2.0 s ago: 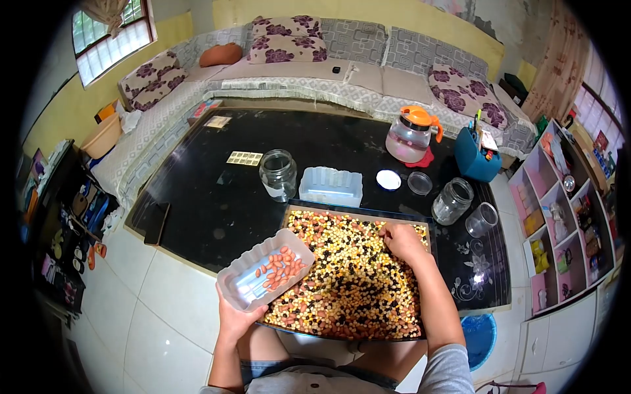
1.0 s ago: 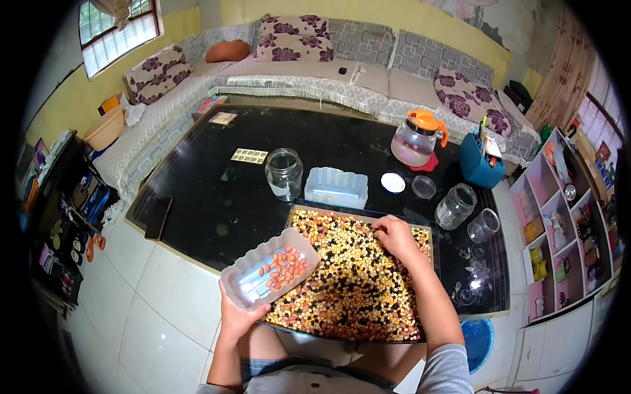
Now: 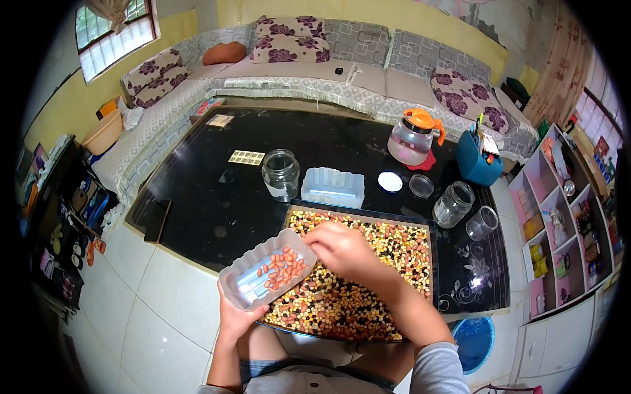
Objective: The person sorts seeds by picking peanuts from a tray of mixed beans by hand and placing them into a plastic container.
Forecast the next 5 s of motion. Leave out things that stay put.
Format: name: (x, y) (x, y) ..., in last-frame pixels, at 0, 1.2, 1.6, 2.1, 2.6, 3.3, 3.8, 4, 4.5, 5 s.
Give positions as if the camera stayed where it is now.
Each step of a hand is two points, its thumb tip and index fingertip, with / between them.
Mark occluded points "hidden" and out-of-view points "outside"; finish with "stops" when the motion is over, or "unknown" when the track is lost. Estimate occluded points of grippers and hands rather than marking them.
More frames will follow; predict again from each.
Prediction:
red peanut: hidden hidden hidden hidden hidden hidden (335, 228) (286, 252) hidden hidden
right hand: (312, 246)/(308, 241) (368, 239)/(365, 231) (369, 240)/(367, 234) (354, 230)/(352, 226) (332, 235)/(327, 227) (357, 232)/(356, 227) (338, 232)/(337, 227) (299, 252)/(297, 244) (388, 230)/(386, 221) (380, 241)/(380, 236)

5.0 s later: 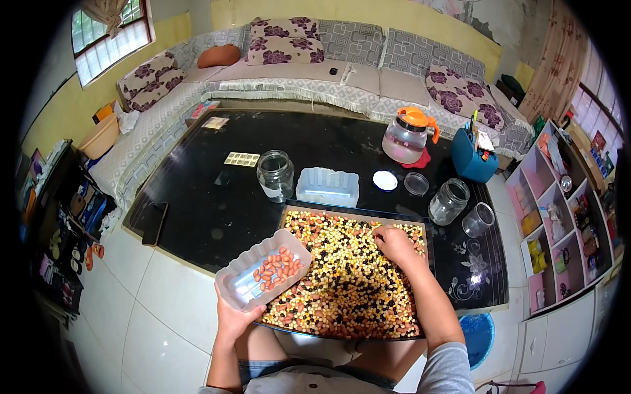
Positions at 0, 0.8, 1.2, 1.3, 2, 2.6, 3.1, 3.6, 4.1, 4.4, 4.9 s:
right hand: (375, 239)/(375, 234) (326, 240)/(325, 234) (354, 237)/(351, 230) (366, 236)/(364, 229) (371, 246)/(372, 245) (307, 249)/(302, 242) (361, 229)/(360, 222) (358, 232)/(359, 227) (333, 227)/(331, 222) (315, 240)/(311, 233) (357, 230)/(356, 223)

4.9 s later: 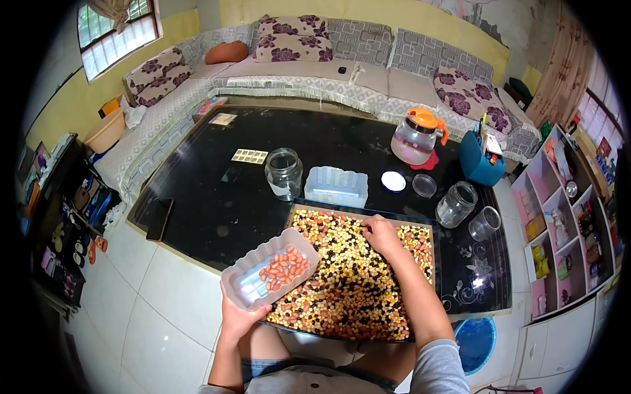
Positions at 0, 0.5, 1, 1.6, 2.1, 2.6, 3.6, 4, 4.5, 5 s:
right hand: (364, 231)/(364, 224) (343, 229)/(341, 224) (368, 227)/(366, 222) (375, 233)/(375, 230) (338, 231)/(337, 226) (370, 234)/(369, 226) (385, 246)/(383, 236) (387, 244)/(386, 236) (355, 233)/(355, 229) (357, 241)/(355, 232)

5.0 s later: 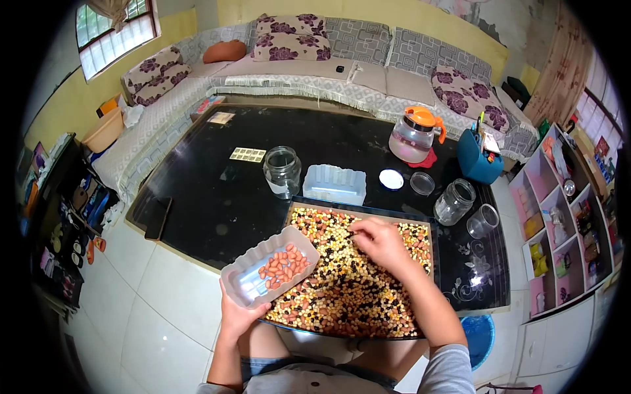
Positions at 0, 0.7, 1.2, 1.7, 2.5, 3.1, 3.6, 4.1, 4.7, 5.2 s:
right hand: (355, 238)/(353, 229) (380, 238)/(378, 236) (316, 248)/(311, 236) (379, 247)/(378, 241) (383, 252)/(381, 247) (359, 244)/(356, 239) (363, 234)/(359, 225) (394, 237)/(393, 227) (375, 230)/(377, 228) (338, 241)/(336, 235)

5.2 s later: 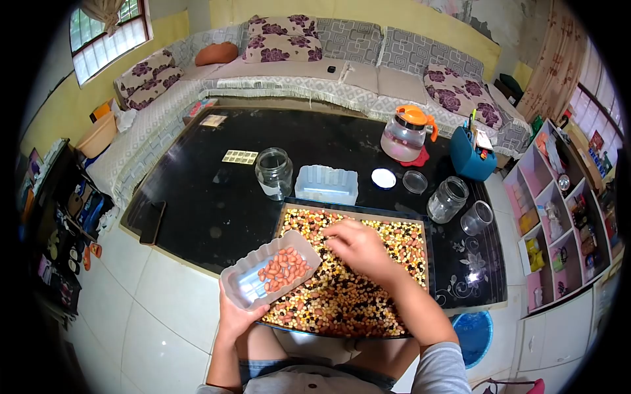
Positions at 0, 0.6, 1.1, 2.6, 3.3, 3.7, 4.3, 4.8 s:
red peanut: hidden hidden hidden (376, 243) (299, 251) hidden hidden hidden
right hand: (331, 241)/(329, 235) (380, 242)/(381, 234) (375, 243)/(376, 240) (375, 244)/(377, 238) (309, 253)/(308, 246) (377, 227)/(377, 223) (375, 230)/(373, 226) (326, 242)/(320, 233)

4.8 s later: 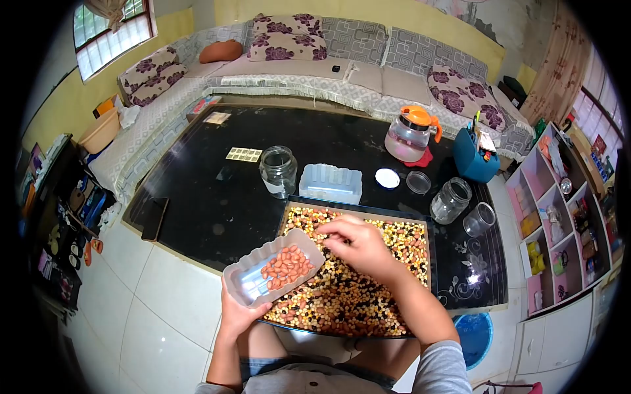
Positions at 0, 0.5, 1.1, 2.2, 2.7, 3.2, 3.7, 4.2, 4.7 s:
left hand: (272, 305)/(241, 272) (273, 304)/(241, 271) (275, 301)/(247, 264) (275, 296)/(248, 257) stops
right hand: (330, 241)/(325, 231) (377, 244)/(375, 237) (384, 240)/(379, 236) (400, 237)/(400, 228) (389, 229)/(391, 229) (346, 233)/(341, 224) (396, 248)/(393, 241) (389, 245)/(389, 243) (360, 243)/(354, 231)

